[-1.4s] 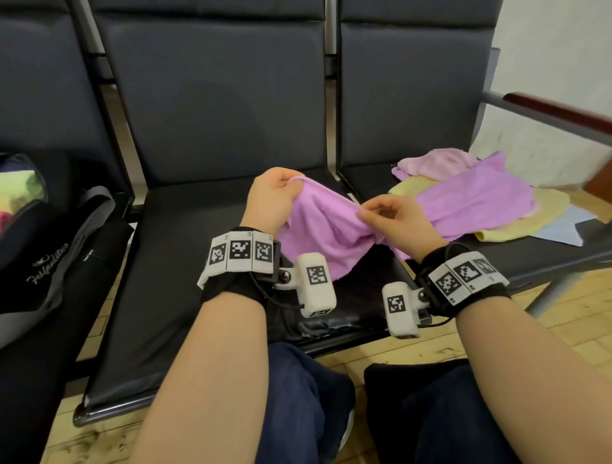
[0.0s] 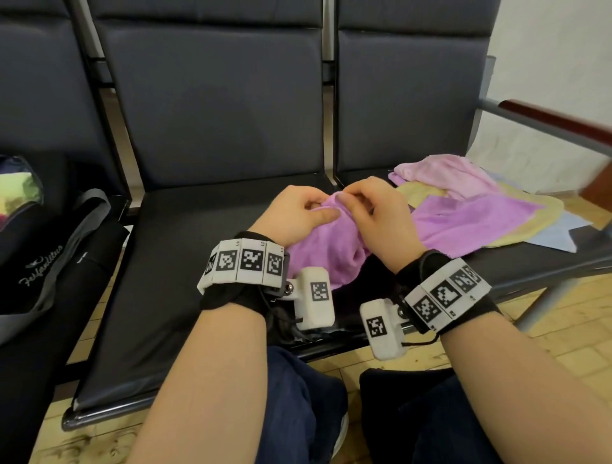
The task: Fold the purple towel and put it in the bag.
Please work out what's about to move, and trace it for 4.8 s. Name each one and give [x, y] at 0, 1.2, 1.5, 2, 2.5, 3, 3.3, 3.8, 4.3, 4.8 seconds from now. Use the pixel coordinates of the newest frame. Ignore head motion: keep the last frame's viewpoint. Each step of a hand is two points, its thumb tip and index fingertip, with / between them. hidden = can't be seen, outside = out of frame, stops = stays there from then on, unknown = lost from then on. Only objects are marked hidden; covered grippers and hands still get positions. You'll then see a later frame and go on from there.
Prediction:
purple towel: [333, 241] [328, 214] [313, 218] [345, 238] [324, 229] [339, 237] [332, 239] [337, 244] [341, 250] [344, 253]
left hand: [337, 210]/[338, 207] [254, 155]/[258, 153] [216, 166]/[207, 155] [331, 206]/[334, 205] [259, 188]/[265, 181] [294, 197]/[289, 167] [307, 188]/[302, 195] [321, 185]/[321, 187] [336, 203]/[344, 196] [348, 204]/[347, 202]
right hand: [344, 192]/[342, 199] [407, 200]/[412, 194] [408, 201]/[406, 202] [366, 202]/[371, 210] [380, 214]/[370, 213] [361, 197]/[350, 185] [346, 210]/[335, 199] [343, 201]/[338, 202] [345, 202]/[345, 200] [344, 201]/[355, 203]

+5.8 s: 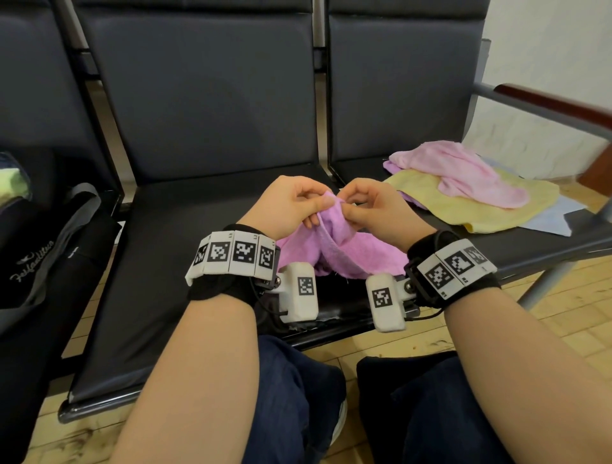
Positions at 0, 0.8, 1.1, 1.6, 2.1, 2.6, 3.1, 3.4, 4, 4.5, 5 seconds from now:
purple towel: [337, 245] [317, 210] [325, 212] [315, 227] [306, 225] [302, 230] [300, 235] [302, 230] [348, 120] [343, 148] [339, 192]
left hand: [329, 199]/[333, 196] [275, 145]/[280, 139] [246, 138]/[250, 133] [214, 161]/[218, 158] [191, 162]/[196, 158] [192, 170]/[197, 164] [189, 174]/[192, 170] [196, 171]/[199, 168] outside outside outside
right hand: [337, 207]/[333, 205] [374, 167]/[370, 172] [405, 175]/[401, 169] [410, 210]/[405, 213] [411, 210]/[402, 201] [408, 207]/[403, 197] [407, 201]/[413, 204] [419, 196]/[417, 197] outside outside outside

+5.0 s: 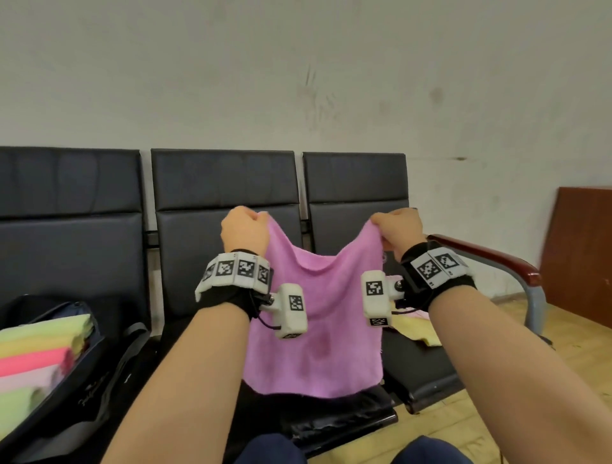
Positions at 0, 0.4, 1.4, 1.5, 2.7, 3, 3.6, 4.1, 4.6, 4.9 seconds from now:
purple towel: [320, 320] [322, 316] [345, 314] [351, 312] [362, 314] [365, 330] [326, 304] [314, 313] [317, 301] [278, 334]
left hand: [261, 212]/[261, 219] [324, 213]/[322, 217] [324, 232]/[333, 221] [330, 228]/[341, 224] [307, 268]/[309, 269] [316, 283]/[321, 284] [282, 226]/[283, 224] [264, 229]/[273, 231] [278, 190]/[259, 196] [239, 235]/[241, 236]
right hand: [374, 223]/[378, 231] [328, 222]/[327, 225] [359, 220]/[352, 219] [364, 215]/[357, 217] [387, 228]/[381, 225] [385, 240]/[381, 236] [357, 209]/[354, 211] [350, 210]/[347, 214] [359, 182]/[357, 197] [303, 233]/[306, 234]

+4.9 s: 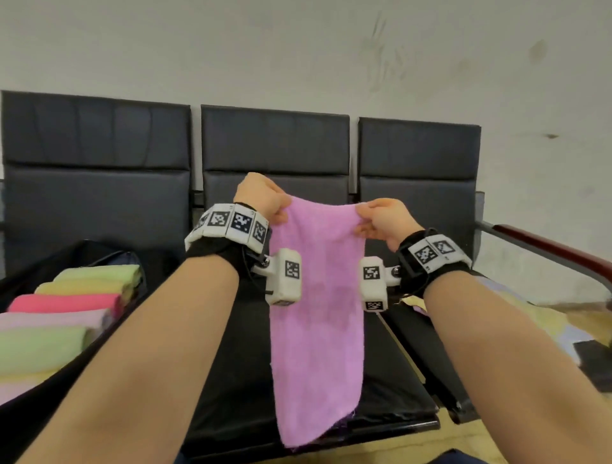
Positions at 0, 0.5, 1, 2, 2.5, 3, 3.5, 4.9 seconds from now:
purple towel: [318, 316] [295, 273] [286, 331] [290, 339] [289, 338] [291, 342] [294, 349] [297, 361]
left hand: [286, 203]/[287, 205] [267, 273]/[268, 270] [254, 378]/[263, 369] [257, 376]/[263, 373] [267, 387]/[268, 380] [263, 363]/[267, 361] [261, 367]/[276, 372] [288, 387]/[275, 374]
right hand: [357, 208]/[360, 209] [326, 270]/[325, 268] [324, 364]/[328, 359] [332, 366]/[329, 362] [324, 381]/[319, 372] [329, 355]/[317, 353] [327, 360]/[318, 364] [328, 379]/[319, 364]

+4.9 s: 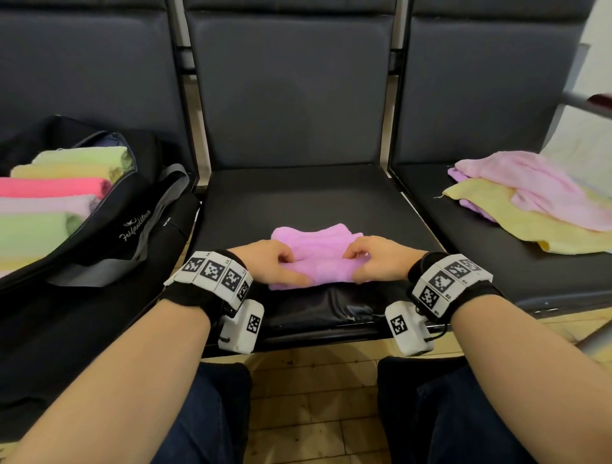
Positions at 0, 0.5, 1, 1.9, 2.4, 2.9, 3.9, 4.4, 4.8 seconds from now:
purple towel: [318, 256] [322, 262] [325, 270] [326, 276] [325, 273] [332, 233] [303, 204] [150, 178] outside
left hand: [308, 284]/[293, 270] [286, 255]/[285, 245] [293, 254]/[294, 249] [295, 257]/[301, 257] [284, 300]/[295, 259] [283, 247]/[285, 224] [255, 184]/[254, 177] [111, 156]/[112, 153] outside
right hand: [355, 276]/[344, 261] [357, 248]/[350, 247] [349, 253]/[348, 253] [350, 259]/[341, 251] [361, 290]/[345, 256] [365, 245]/[371, 215] [340, 235]/[340, 195] [237, 196]/[233, 145] [92, 198]/[76, 151]

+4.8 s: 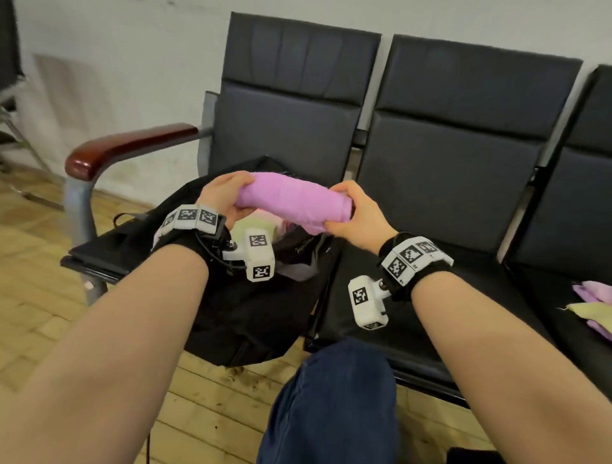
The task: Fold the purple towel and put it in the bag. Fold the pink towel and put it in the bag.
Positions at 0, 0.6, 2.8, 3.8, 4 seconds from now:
purple towel: [295, 201] [222, 196] [225, 240] hidden hidden
light pink towel: [599, 292] [599, 292] [599, 292] [599, 292] outside
left hand: [252, 179]/[253, 175] [192, 190]/[190, 185] [377, 233]/[357, 234] outside outside
right hand: [329, 226]/[331, 197] [250, 221]/[251, 198] [410, 257]/[408, 238] outside outside

